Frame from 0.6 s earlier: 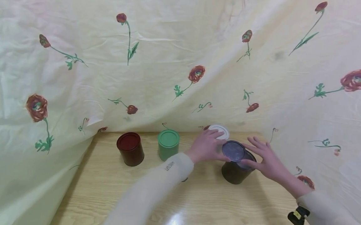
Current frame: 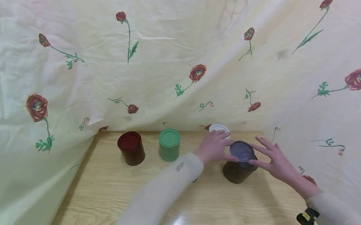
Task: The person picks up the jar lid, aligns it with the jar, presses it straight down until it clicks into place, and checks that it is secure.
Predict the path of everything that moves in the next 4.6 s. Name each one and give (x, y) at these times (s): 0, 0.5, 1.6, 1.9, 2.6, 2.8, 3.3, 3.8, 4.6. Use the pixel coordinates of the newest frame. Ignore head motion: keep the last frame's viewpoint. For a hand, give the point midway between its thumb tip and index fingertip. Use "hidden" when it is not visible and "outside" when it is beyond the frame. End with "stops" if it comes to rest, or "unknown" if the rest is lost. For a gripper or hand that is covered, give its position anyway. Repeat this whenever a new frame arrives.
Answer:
round black jar lid: (241, 152) (245, 153) (246, 158) stops
left hand: (242, 151) (247, 152) (247, 159) stops
right hand: (256, 154) (260, 155) (260, 160) (260, 161) (260, 161) (260, 161) (259, 159) (258, 159) (255, 159)

